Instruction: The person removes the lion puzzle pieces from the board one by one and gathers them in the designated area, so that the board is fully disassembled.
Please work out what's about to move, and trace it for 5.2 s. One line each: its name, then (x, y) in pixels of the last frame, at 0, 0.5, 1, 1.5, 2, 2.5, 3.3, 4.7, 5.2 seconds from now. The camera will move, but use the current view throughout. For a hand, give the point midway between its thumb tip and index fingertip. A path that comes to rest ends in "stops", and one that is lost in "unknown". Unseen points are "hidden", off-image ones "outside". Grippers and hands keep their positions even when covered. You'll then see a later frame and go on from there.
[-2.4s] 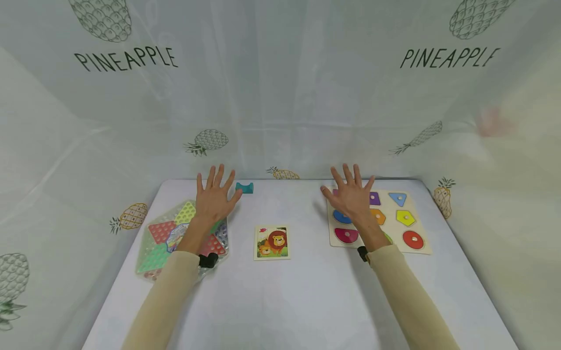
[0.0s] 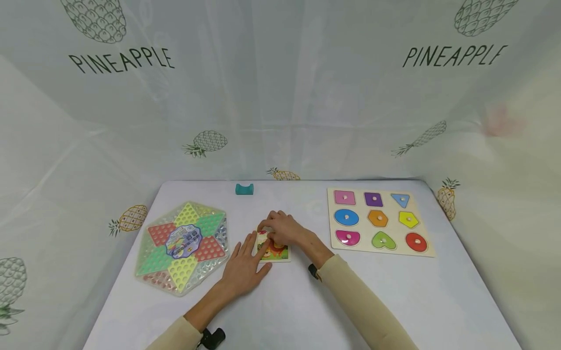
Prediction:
cream jigsaw piece with red mark: (262, 234) (262, 234) (263, 234) (263, 234) (263, 234) (263, 234) (263, 232) (268, 224) (296, 235)
right hand: (263, 236) (262, 236) (263, 236) (262, 235) (262, 236) (261, 234) (262, 233) (264, 223) (295, 231)

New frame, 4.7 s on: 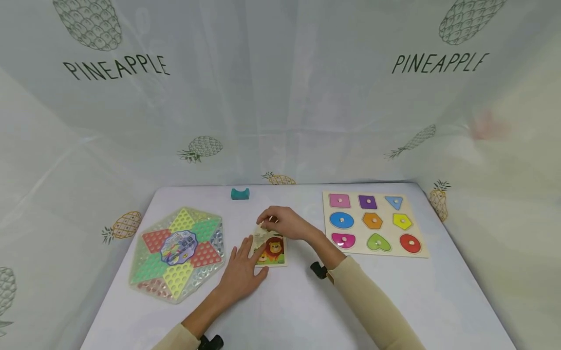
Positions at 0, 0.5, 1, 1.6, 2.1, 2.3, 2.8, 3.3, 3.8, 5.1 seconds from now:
cream jigsaw piece with red mark: (264, 227) (292, 238) stops
right hand: (260, 227) (290, 234) (291, 236) (291, 236) (290, 236) (290, 236) (290, 236) (290, 237) (290, 237) (284, 231)

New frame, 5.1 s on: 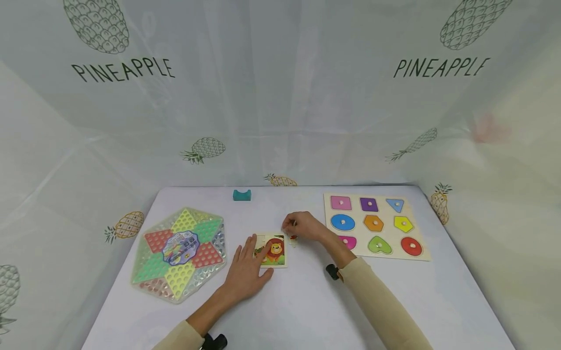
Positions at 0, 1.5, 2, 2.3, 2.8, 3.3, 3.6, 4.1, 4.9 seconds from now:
right hand: (286, 232) (269, 240) stops

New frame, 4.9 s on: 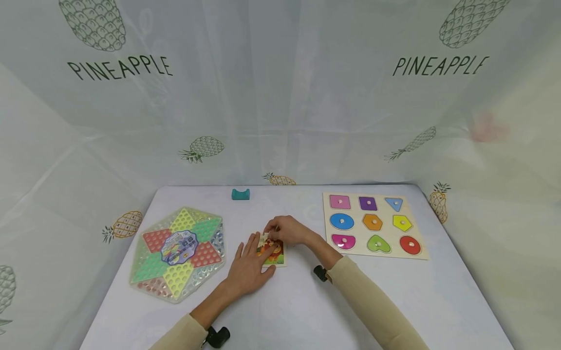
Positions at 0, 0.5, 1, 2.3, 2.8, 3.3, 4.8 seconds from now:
cream jigsaw piece with brown mane: (267, 236) (286, 234) (305, 238) stops
right hand: (268, 237) (286, 233) (305, 237) stops

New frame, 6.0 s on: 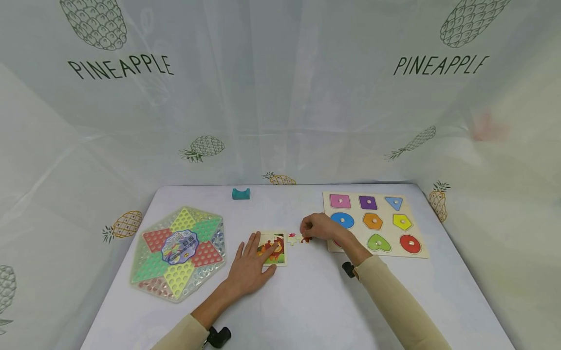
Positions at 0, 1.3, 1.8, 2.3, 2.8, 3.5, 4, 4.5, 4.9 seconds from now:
right hand: (304, 238) (303, 236) (287, 238) (277, 243) (279, 240) (277, 238) (276, 238) (277, 237) (283, 233)

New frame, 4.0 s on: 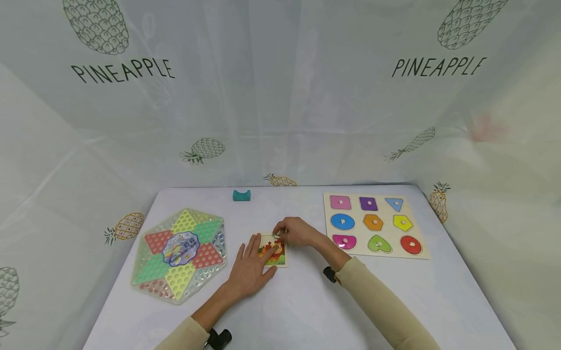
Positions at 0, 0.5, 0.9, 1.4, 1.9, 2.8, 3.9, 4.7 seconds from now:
dark green and brown jigsaw piece: (280, 235) (280, 235) (284, 234) (304, 234) (314, 239) stops
right hand: (277, 239) (278, 238) (283, 234) (303, 232) (314, 237) stops

